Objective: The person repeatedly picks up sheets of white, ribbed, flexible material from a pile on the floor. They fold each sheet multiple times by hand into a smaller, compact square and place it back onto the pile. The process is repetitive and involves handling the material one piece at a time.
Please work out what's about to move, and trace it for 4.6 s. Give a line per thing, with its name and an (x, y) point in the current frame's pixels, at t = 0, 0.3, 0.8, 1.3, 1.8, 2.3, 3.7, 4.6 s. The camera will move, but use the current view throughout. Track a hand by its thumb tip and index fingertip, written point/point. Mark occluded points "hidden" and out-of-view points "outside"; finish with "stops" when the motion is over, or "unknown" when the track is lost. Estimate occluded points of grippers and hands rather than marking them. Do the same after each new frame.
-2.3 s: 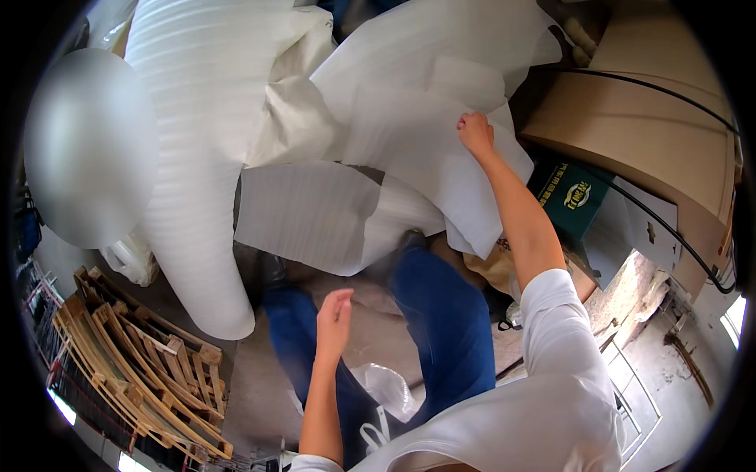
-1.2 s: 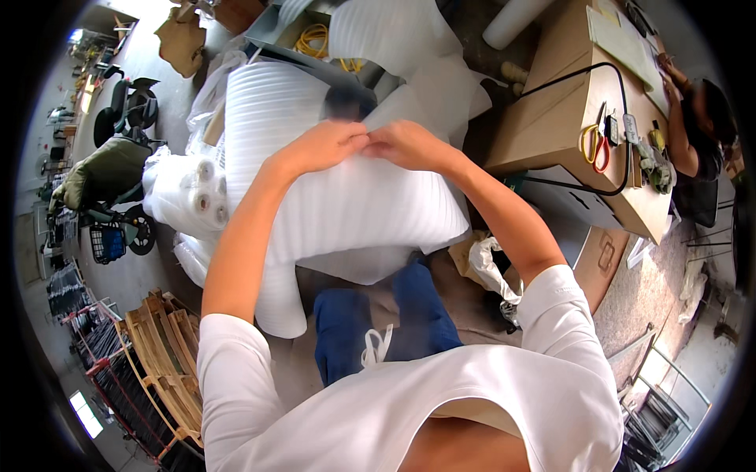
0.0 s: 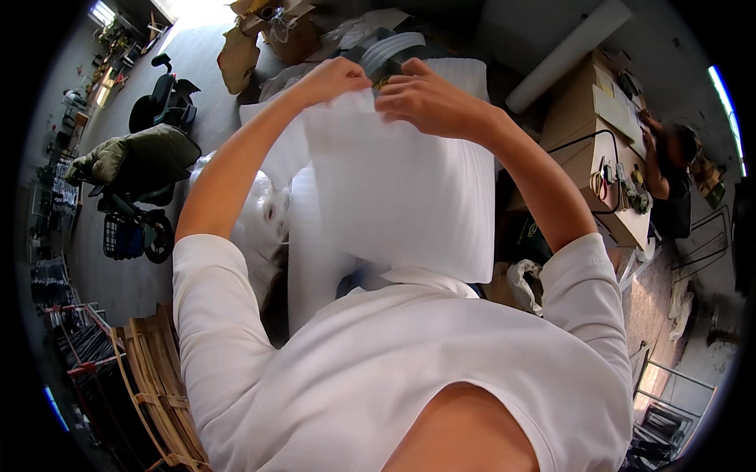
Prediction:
white ribbed foam sheet: (396, 189) (398, 188) (404, 186) (402, 198) (319, 195) (389, 224) (394, 214) (439, 191)
left hand: (369, 84)/(360, 89) (422, 91)/(419, 103) (383, 124)/(398, 119) (388, 97)/(379, 105) (215, 121)/(213, 121) (351, 127)/(345, 128) (382, 165)/(378, 160) (208, 131)/(210, 135)
right hand: (391, 116)/(395, 119) (388, 113)/(390, 107) (431, 122)/(430, 118) (396, 108)/(398, 107) (453, 209)/(455, 208) (358, 172)/(353, 178) (392, 161)/(398, 158) (478, 206)/(482, 202)

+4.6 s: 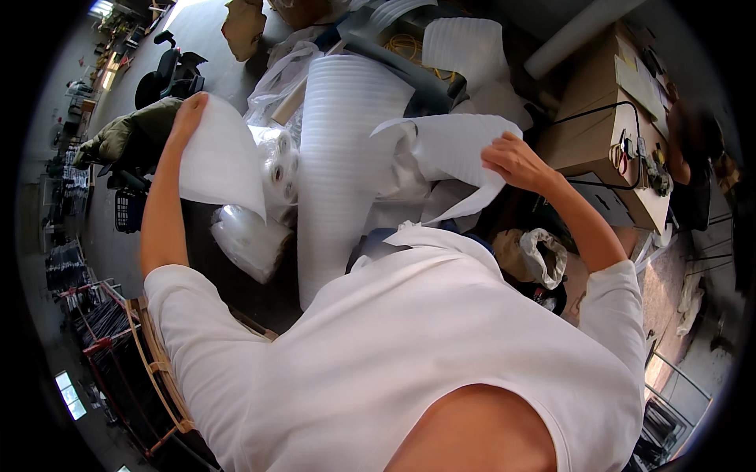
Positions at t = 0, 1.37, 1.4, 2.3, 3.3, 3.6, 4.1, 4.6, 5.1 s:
white ribbed foam sheet: (443, 147) (472, 142) (472, 142) (391, 233) (431, 119) (423, 119) (381, 157) (257, 114) (411, 179)
left hand: (206, 96)/(210, 99) (416, 118)/(421, 114) (414, 125)/(419, 117) (370, 210)/(388, 203) (411, 48)/(404, 52) (413, 43)/(409, 47) (381, 35)/(378, 48) (250, 30)/(237, 24) (395, 111)/(404, 88)
right hand: (485, 166)/(489, 162) (333, 193)/(338, 176) (333, 193)/(337, 175) (420, 245)/(390, 227) (429, 50)/(438, 47) (420, 46)/(433, 46) (408, 72)/(419, 68) (482, 163)/(502, 161) (371, 113)/(386, 114)

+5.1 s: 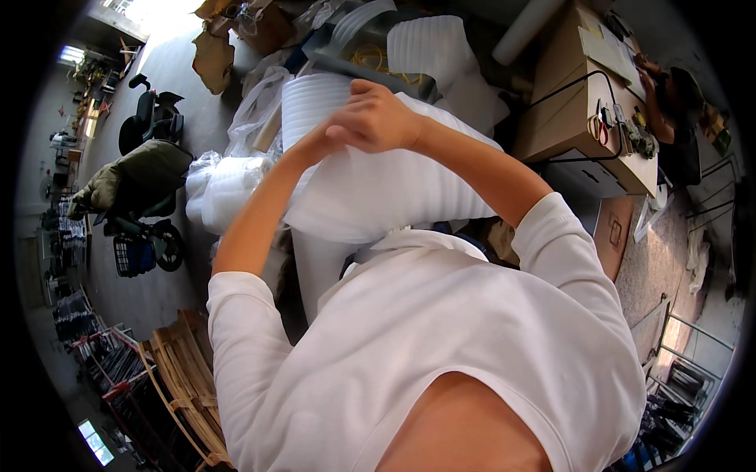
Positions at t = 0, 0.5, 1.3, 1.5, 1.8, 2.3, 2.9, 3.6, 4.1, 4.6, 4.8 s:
white ribbed foam sheet: (384, 189) (385, 200) (333, 174) (334, 180) (330, 178) (240, 171) (333, 159) (373, 200) (350, 172) (330, 152) (322, 162)
left hand: (359, 125)/(365, 101) (361, 114)/(370, 124) (327, 123)/(325, 124) (322, 121)/(316, 123) (328, 115)/(329, 127) (167, 132)/(169, 138) (296, 86)/(290, 89) (349, 143)/(350, 135) (337, 135)/(332, 126) (334, 98)/(331, 102) (333, 98)/(337, 108)
right hand: (332, 133)/(348, 131) (308, 194)/(323, 180) (352, 122)/(348, 115) (347, 122)/(358, 114) (337, 124)/(341, 122) (465, 211)/(475, 197) (332, 140)/(332, 132) (314, 195)/(306, 184) (324, 109)/(306, 93) (346, 93)/(349, 92) (343, 97)/(341, 94)

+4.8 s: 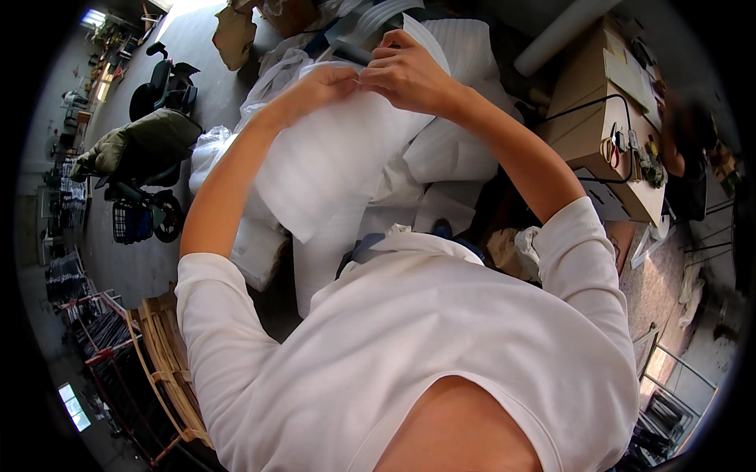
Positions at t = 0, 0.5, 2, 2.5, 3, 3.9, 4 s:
white ribbed foam sheet: (337, 147) (263, 149) (355, 135) (303, 118) (360, 142) (395, 163) (381, 153)
left hand: (357, 85)/(359, 95) (189, 115)/(188, 123) (376, 69)/(372, 79) (251, 54)/(247, 70) (379, 87)/(371, 95) (368, 150)/(368, 126) (351, 147)/(350, 124)
right hand: (367, 86)/(366, 82) (491, 168)/(494, 168) (379, 77)/(386, 72) (507, 236)/(511, 231) (387, 153)/(407, 136) (364, 58)/(377, 40) (382, 59)/(396, 54)

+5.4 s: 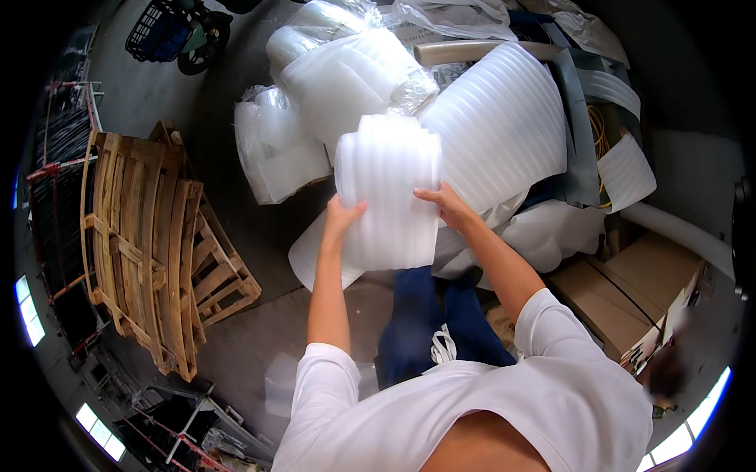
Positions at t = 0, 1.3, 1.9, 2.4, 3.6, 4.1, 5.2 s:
white ribbed foam sheet: (387, 192) (363, 90) (361, 93) (353, 78) hidden hidden hidden
white ribbed foam sheet: hidden hidden hidden hidden (470, 266) (533, 329) (640, 420)
left hand: (367, 203)/(358, 191) (347, 163)/(367, 180) (347, 151)/(326, 152) (385, 202)/(380, 200) (475, 291)/(477, 288) (517, 314)/(522, 304) (665, 355)/(668, 342)
right hand: (417, 192)/(414, 184) (413, 69)/(418, 69) (415, 77)/(417, 75) (435, 151)/(438, 150) (486, 342)/(487, 339) (554, 334)/(557, 327) unknown

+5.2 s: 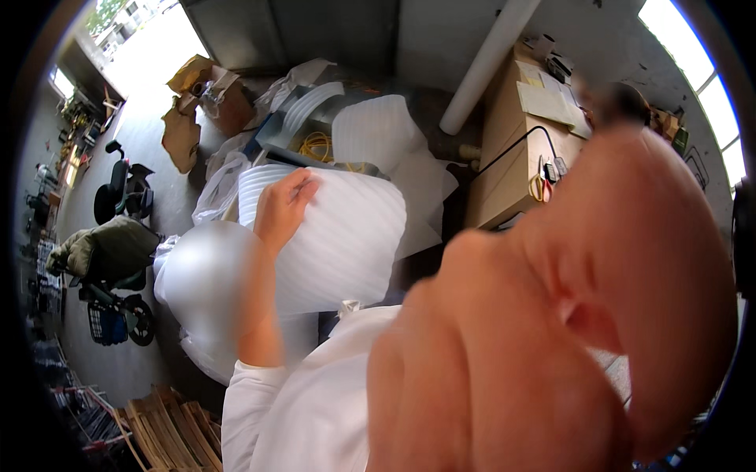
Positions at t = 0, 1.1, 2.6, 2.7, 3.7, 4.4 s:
white ribbed foam sheet: (337, 242) (306, 219) (393, 177) (382, 185) (346, 201) (312, 186)
left hand: (315, 187)/(312, 180) (256, 158)/(250, 169) (226, 165)/(228, 173) (240, 157)/(242, 165) (288, 128)/(301, 122) (278, 100)/(275, 110)
right hand: (524, 400)/(386, 363) (279, 155)/(287, 151) (337, 128)/(343, 135) (327, 136)/(333, 142) (285, 137)/(281, 119) (284, 105)/(286, 103)

